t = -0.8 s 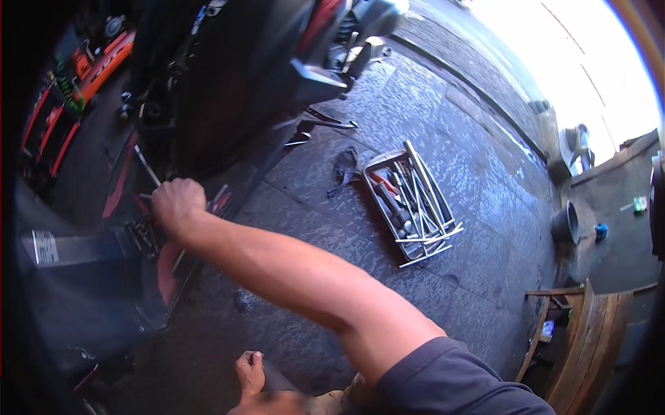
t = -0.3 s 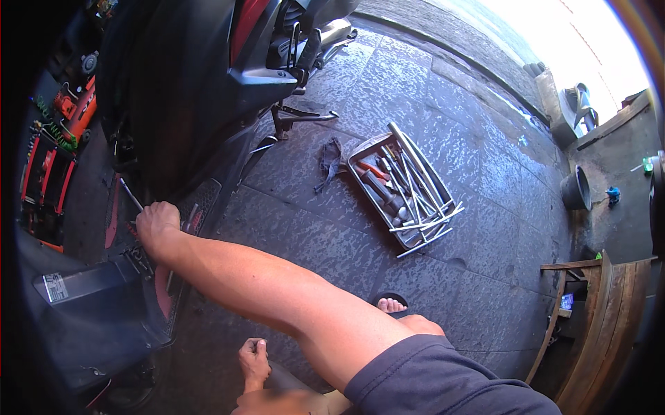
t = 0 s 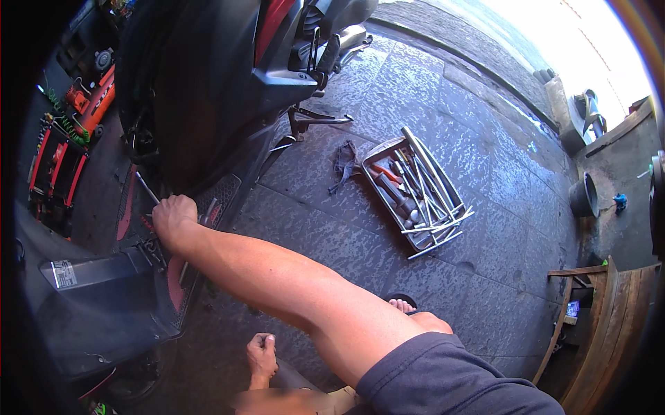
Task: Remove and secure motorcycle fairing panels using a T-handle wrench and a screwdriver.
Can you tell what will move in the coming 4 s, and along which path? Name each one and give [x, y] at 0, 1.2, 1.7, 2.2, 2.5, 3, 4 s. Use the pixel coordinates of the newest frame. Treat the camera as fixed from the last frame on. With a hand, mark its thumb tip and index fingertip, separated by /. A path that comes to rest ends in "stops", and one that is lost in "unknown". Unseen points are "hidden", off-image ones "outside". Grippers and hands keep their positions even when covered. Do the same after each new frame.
metal tray of tools: [414, 195] [414, 195] [414, 195] [414, 195] [407, 190] [408, 185] [299, 218]
dark cloth rag: [344, 162] [344, 162] [344, 162] [344, 162] [339, 159] [411, 185] [294, 198]
screwdriver with black and red handle: hidden hidden [149, 230] [451, 260] [438, 260] [443, 265] [362, 251]
left hand: [270, 336]/[273, 341] [274, 334]/[275, 340] [274, 338]/[274, 340] [339, 219]/[334, 208] [325, 156]/[322, 155] [442, 162]/[445, 153] [266, 243]/[261, 252]
right hand: [168, 227]/[166, 219] [156, 239]/[154, 229] [180, 257]/[171, 235] [451, 241]/[451, 242] [440, 240]/[441, 242] [443, 239]/[442, 240] [347, 231]/[347, 225]

